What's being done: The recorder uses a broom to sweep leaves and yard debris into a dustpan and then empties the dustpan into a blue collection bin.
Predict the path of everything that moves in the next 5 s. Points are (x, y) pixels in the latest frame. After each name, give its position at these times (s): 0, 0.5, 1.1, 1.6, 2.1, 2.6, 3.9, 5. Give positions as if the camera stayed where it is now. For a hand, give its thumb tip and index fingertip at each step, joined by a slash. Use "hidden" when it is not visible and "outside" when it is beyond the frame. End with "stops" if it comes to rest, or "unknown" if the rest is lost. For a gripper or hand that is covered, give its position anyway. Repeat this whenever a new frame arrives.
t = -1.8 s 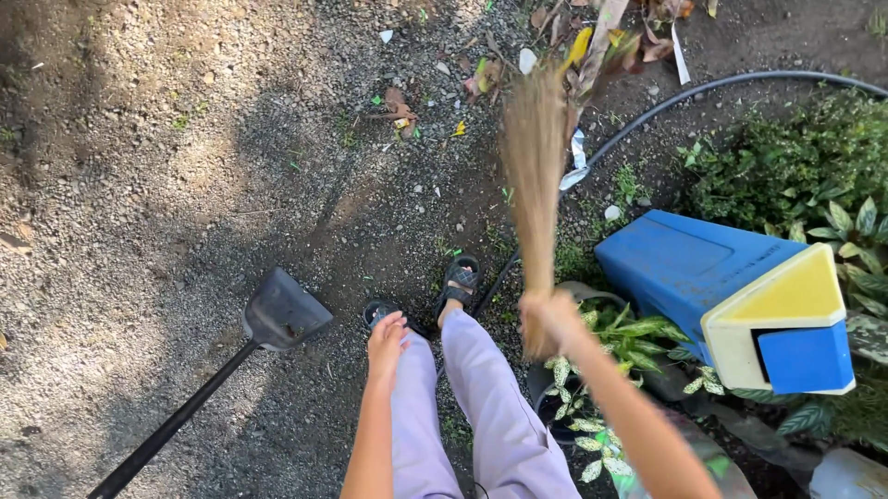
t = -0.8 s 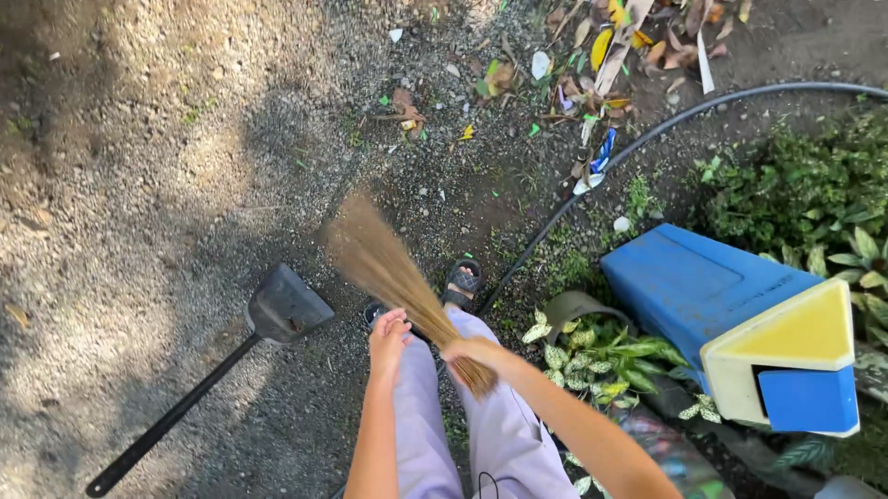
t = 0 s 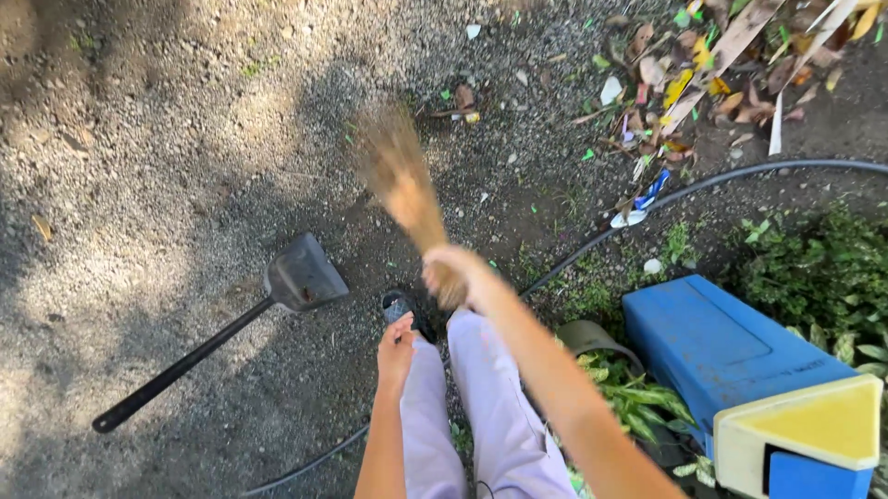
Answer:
brown stick broom: (413, 205) (572, 185) (623, 227) (490, 311) (548, 298) (652, 190) (733, 216) (841, 127)
pile of dry leaves and litter: (715, 67) (736, 70) (773, 68) (773, 68) (773, 68) (787, 92) outside outside
left hand: (408, 331)/(411, 319) (407, 322)/(414, 310) (419, 243)/(431, 237) (409, 194)/(415, 196) (438, 180)/(449, 183) (433, 173)/(441, 177) (560, 201)/(567, 202) (534, 205)/(541, 197)
right hand: (430, 255)/(430, 263) (538, 278)/(537, 280) (568, 310)/(555, 297) (501, 307)/(497, 312) (466, 349)/(479, 334) (599, 217)/(585, 218) (711, 212)/(695, 215) (778, 208)/(753, 186)

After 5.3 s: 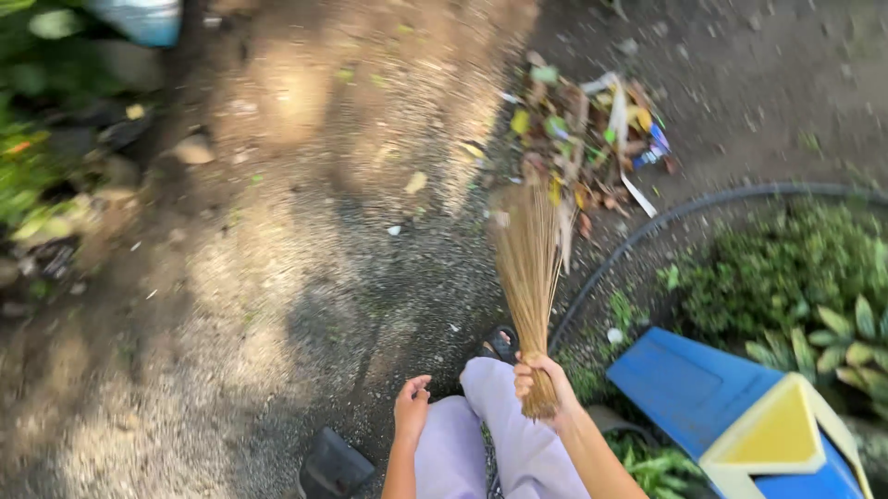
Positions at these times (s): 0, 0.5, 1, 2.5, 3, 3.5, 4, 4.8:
brown stick broom: (530, 288) (251, 492) outside outside outside outside outside outside
left hand: (422, 388)/(427, 374) outside outside outside outside outside outside outside
right hand: (532, 361)/(520, 355) outside outside outside outside outside outside outside

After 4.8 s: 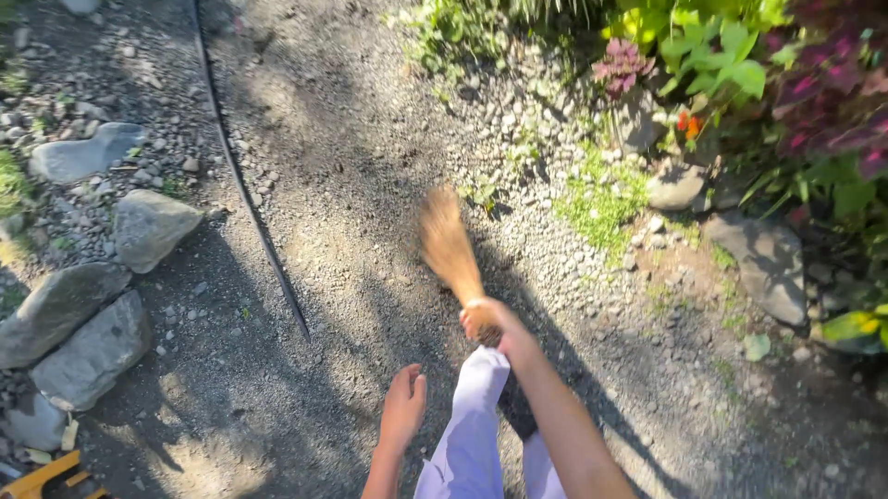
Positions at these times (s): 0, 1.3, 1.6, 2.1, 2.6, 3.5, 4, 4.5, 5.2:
brown stick broom: (457, 263) (482, 11) outside outside outside (601, 72) (685, 156) (765, 309) (777, 319)
left hand: (420, 378)/(415, 367) (413, 136)/(406, 134) (389, 81)/(382, 80) (406, 49)/(405, 53) (426, 60)/(426, 63) (484, 178)/(486, 172) (550, 217)/(555, 210) (576, 244)/(575, 238) (652, 289)/(657, 283)
right hand: (470, 302)/(465, 308) (474, 35)/(463, 43) outside outside (534, 16)/(528, 25) (579, 99)/(567, 106) (656, 180)/(644, 190) (718, 291)/(705, 293) (762, 323)/(746, 318)

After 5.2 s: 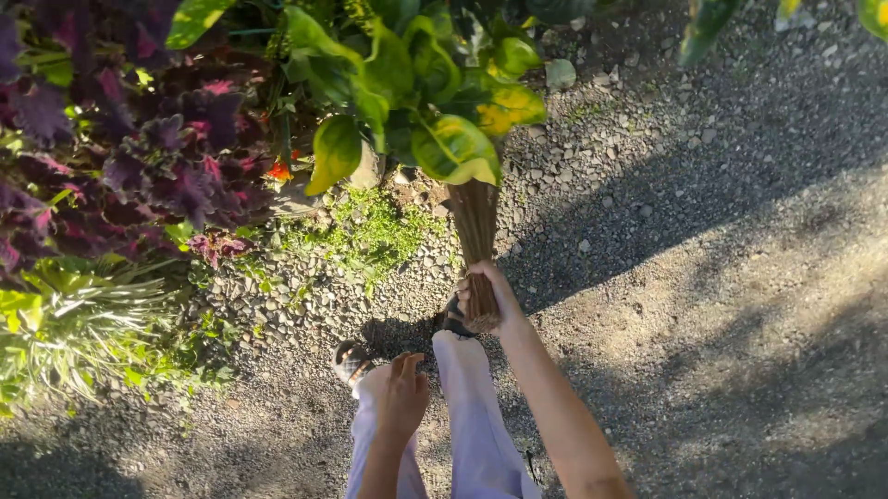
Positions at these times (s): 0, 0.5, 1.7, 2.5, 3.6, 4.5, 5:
brown stick broom: (476, 236) (594, 216) (489, 161) (714, 133) (813, 173) outside outside
fallen green leaf: hidden hidden hidden (773, 59) (870, 118) stops
left hand: (419, 374)/(417, 356) (433, 336)/(436, 320) (426, 275)/(436, 264) (516, 213)/(515, 202) (662, 223)/(662, 214) (687, 155)/(688, 146) (606, 146)/(602, 134)
right hand: (474, 263)/(470, 269) (536, 261)/(531, 264) (477, 215)/(467, 216) (693, 166)/(686, 173) (756, 210)/(737, 214) (858, 116)/(816, 123) (693, 2)/(658, 29)

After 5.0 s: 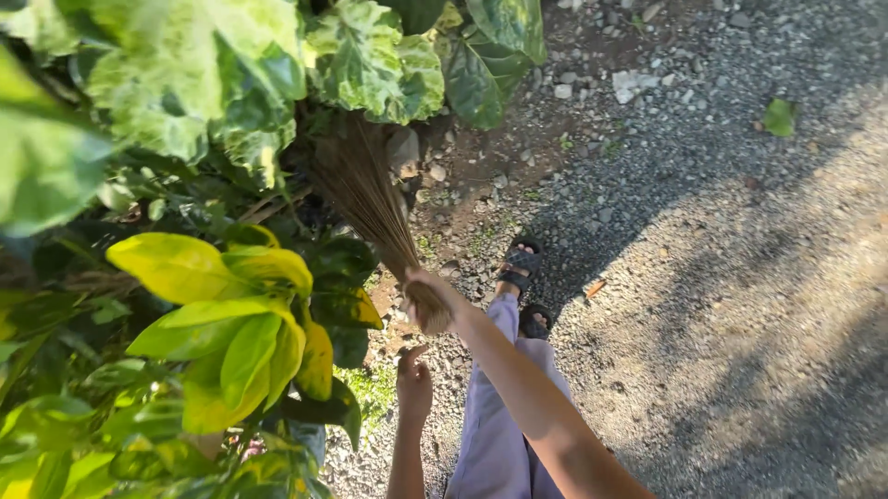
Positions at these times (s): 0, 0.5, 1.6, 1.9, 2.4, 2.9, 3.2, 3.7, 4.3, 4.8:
brown stick broom: (382, 222) (773, 166) (643, 374) (855, 297) (761, 293) (750, 210) outside outside outside outside
left hand: (421, 364)/(422, 346) (460, 343)/(465, 328) (556, 278)/(567, 273) (536, 261)/(544, 255) (552, 257)/(560, 249) (561, 246)/(564, 239) (707, 231)/(703, 222) (768, 244)/(759, 233) (783, 189)/(770, 170) (705, 118)/(689, 110)
right hand: (408, 272)/(403, 285) (695, 218)/(691, 220) (650, 388)/(648, 377) (763, 365)/(743, 340) (773, 328)/(758, 313) (747, 296)/(719, 288) outside outside outside (830, 7)/(807, 28)

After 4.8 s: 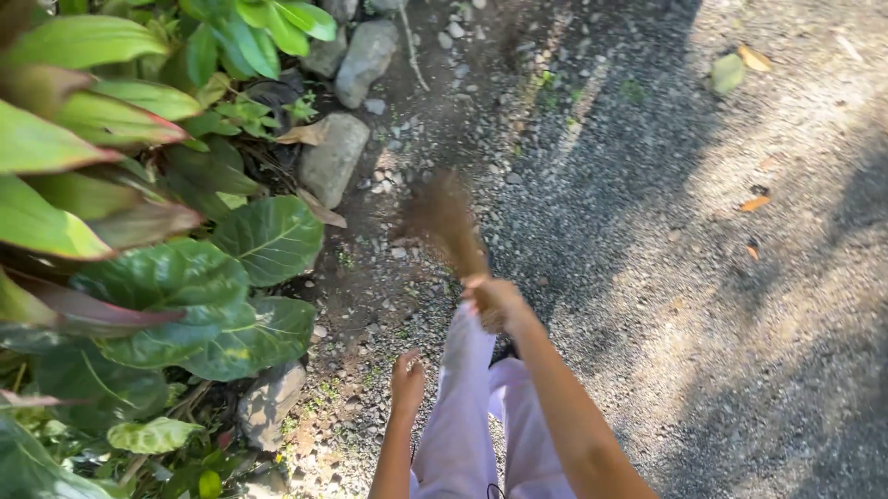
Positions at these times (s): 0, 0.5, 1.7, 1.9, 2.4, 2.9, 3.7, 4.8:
brown stick broom: (461, 247) (426, 209) (832, 102) (741, 89) (865, 157) outside outside outside
fallen green leaf: (727, 73) (727, 73) (881, 50) (865, 71) stops
left hand: (417, 366)/(414, 351) (430, 335)/(432, 323) (546, 242)/(543, 230) (605, 214)/(604, 202) (587, 181)/(584, 170) (607, 86)/(604, 71) outside outside
right hand: (469, 286)/(468, 291) (439, 260)/(438, 259) (787, 149)/(785, 158) (727, 146)/(714, 151) (863, 184)/(839, 191) outside/(687, 4) outside outside

